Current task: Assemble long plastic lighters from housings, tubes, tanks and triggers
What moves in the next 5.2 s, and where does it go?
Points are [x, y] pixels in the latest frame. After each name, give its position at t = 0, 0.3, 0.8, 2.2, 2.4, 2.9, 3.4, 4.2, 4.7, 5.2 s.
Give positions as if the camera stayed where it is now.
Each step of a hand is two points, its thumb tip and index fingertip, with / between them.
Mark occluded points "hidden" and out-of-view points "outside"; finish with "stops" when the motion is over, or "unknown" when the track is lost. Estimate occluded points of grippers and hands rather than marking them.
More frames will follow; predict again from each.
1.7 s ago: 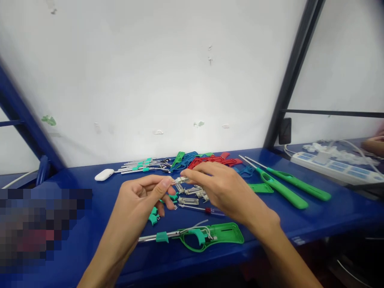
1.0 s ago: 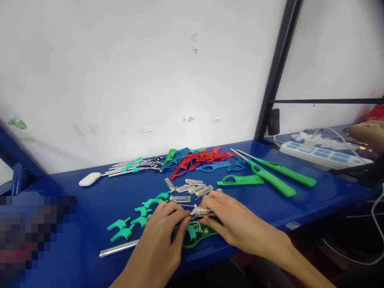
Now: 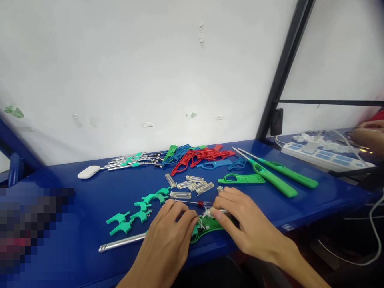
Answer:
clear plastic fuel tank: [215, 212] [215, 214] [214, 215] [210, 216] [211, 214] [211, 212] [212, 216] [211, 222] [211, 224] [211, 225]
left hand: [191, 216]/[199, 222] [189, 217]/[200, 220] [192, 215]/[201, 220] [190, 216]/[199, 220] [189, 216]/[199, 218] [184, 223]/[195, 211] [186, 235]/[195, 223] [186, 236]/[197, 221] [185, 236]/[196, 222] [178, 238]/[200, 222]
right hand: [213, 210]/[215, 220] [215, 212]/[215, 222] [212, 214]/[212, 222] [209, 217]/[208, 221] [210, 216]/[210, 222] [209, 215]/[200, 206] [213, 215]/[208, 219] [213, 222]/[203, 219] [213, 223]/[204, 224] [214, 223]/[205, 226]

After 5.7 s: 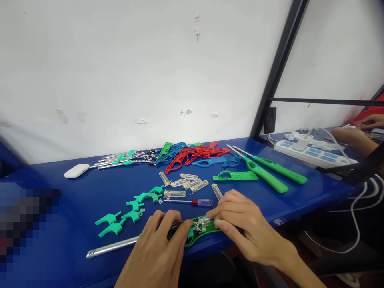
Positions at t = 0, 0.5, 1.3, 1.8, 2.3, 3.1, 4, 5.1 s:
green lighter housing with metal tube and trigger: [190, 230] [189, 229] [189, 230] [186, 230] [186, 233] [183, 233] [182, 234] [182, 238]
green housing cover half: [236, 176] [236, 176] [233, 174] [226, 202] [201, 224] [197, 228] [192, 229] [194, 234]
left hand: [171, 239]/[192, 221] [168, 237]/[193, 221] [169, 238]/[193, 220] [177, 233]/[180, 200] [164, 232]/[173, 219] [158, 230]/[169, 224] [148, 241]/[156, 219] [143, 236]/[168, 227]
right hand: [216, 222]/[212, 229] [236, 184]/[227, 178] [247, 176]/[235, 174] [223, 212]/[224, 198] [202, 234]/[196, 218] [196, 237]/[187, 221] [200, 237]/[189, 221] [207, 244]/[193, 220]

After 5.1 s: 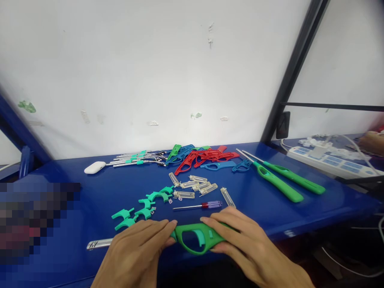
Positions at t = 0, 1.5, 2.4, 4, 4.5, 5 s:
green lighter housing with metal tube and trigger: [194, 238] [193, 250] [195, 254] [195, 282] [192, 273] [189, 263]
green housing cover half: [205, 235] [212, 249] [212, 250] [215, 283] [210, 273] [205, 263]
left hand: [157, 232]/[180, 226] [163, 243]/[175, 239] [174, 242]/[177, 244] [169, 269]/[171, 271] unknown
right hand: [217, 246]/[204, 222] [209, 263]/[203, 241] [209, 256]/[203, 239] unknown

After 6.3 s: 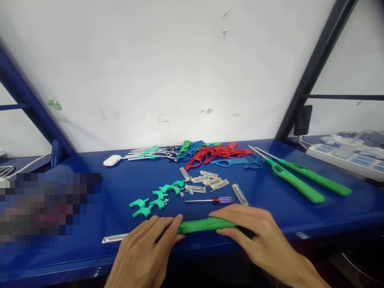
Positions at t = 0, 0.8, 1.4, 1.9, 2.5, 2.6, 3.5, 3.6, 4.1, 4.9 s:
green lighter housing with metal tube and trigger: [197, 226] [192, 228] [192, 224] [182, 223] [182, 223] [181, 223] [174, 229] [173, 228] stops
green housing cover half: [210, 224] [204, 225] [206, 223] [197, 219] [197, 219] [197, 219] [189, 228] [188, 232] hidden hidden
clear plastic fuel tank: [240, 194] [240, 194] [238, 192] [260, 174] [245, 181] [244, 181] [239, 179] stops
left hand: [176, 233]/[183, 218] [177, 235]/[195, 224] [189, 244]/[201, 223] [180, 234]/[195, 221] [179, 234]/[195, 220] [179, 235]/[195, 221] [157, 231]/[184, 217] [157, 229]/[183, 218] [175, 231]/[180, 216] [177, 233]/[183, 217]
right hand: [218, 227]/[209, 218] [220, 229]/[202, 217] [237, 191]/[236, 191] [260, 179]/[249, 165] [248, 181]/[232, 176] [231, 186]/[221, 184] [189, 189]/[190, 189] [189, 188]/[190, 189] [193, 186]/[192, 187] [186, 188]/[188, 189]

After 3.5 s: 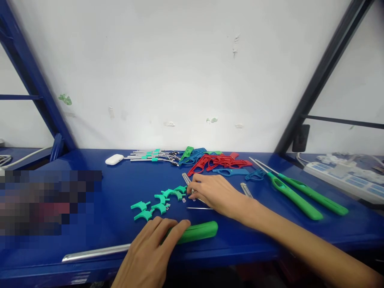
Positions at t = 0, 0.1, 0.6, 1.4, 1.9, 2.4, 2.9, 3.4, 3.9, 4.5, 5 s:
tiny metal screw: hidden hidden hidden hidden hidden hidden hidden [205, 196] [213, 204] [212, 204] [210, 209]
left hand: [160, 235]/[188, 223] [159, 234]/[187, 224] [178, 237]/[184, 222] [180, 239]/[187, 223] stops
right hand: [192, 195]/[192, 195] [192, 194]/[192, 195] [195, 193]/[194, 193] [188, 194]/[189, 195] [197, 190]/[192, 193] [192, 189]/[194, 191] [195, 184]/[196, 190] [212, 202]/[215, 204] [213, 209]/[222, 211] [211, 201]/[213, 206] [211, 208]/[207, 210]

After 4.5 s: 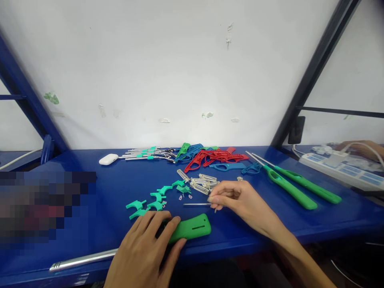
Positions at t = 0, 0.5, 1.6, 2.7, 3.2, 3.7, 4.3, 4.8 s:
screwdriver with red and purple handle: [209, 205] [209, 205] [209, 205] [209, 205] [209, 205] [215, 204] [240, 185] [222, 194]
tiny metal screw: [208, 200] [206, 205] [208, 212] [202, 220] [202, 218] [205, 217] stops
right hand: [207, 198]/[209, 202] [207, 204]/[203, 206] [205, 209]/[208, 215] [200, 218]/[200, 223] [206, 220]/[199, 224] [220, 205]/[215, 199] [249, 172]/[244, 163] [229, 182]/[224, 172]

